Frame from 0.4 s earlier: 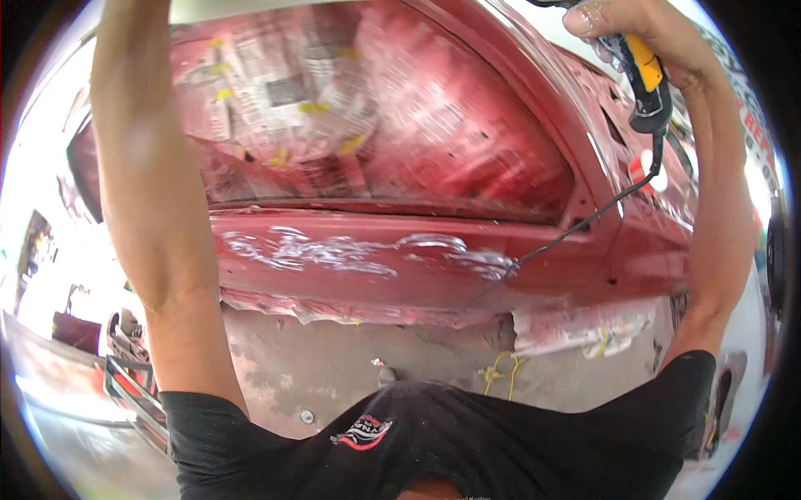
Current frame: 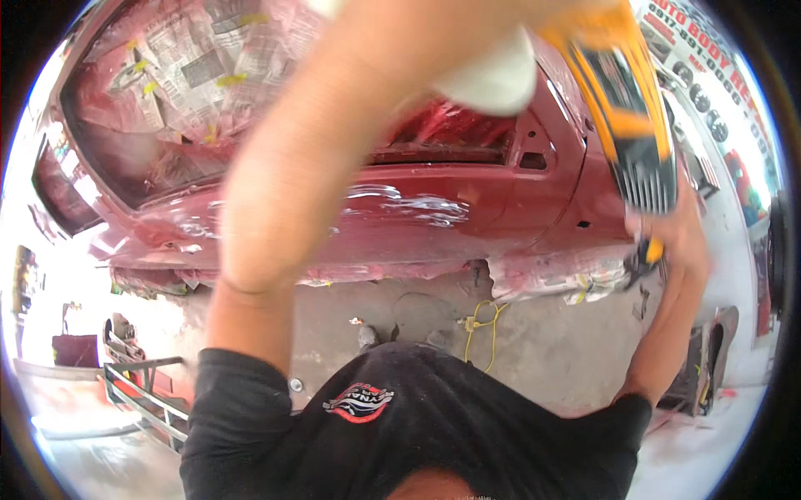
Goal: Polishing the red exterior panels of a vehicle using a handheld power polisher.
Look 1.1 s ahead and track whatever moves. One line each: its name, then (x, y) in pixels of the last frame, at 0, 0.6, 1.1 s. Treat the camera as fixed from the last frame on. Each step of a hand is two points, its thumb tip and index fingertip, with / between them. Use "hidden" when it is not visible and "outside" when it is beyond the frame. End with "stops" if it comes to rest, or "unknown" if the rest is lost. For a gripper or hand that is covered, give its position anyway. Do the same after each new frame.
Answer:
orange and gray power polisher: (601, 62) (596, 193) outside
left hand: outside (619, 181)/(613, 148) outside
right hand: (626, 219)/(647, 146) (572, 314)/(607, 265) (431, 181)/(489, 67)

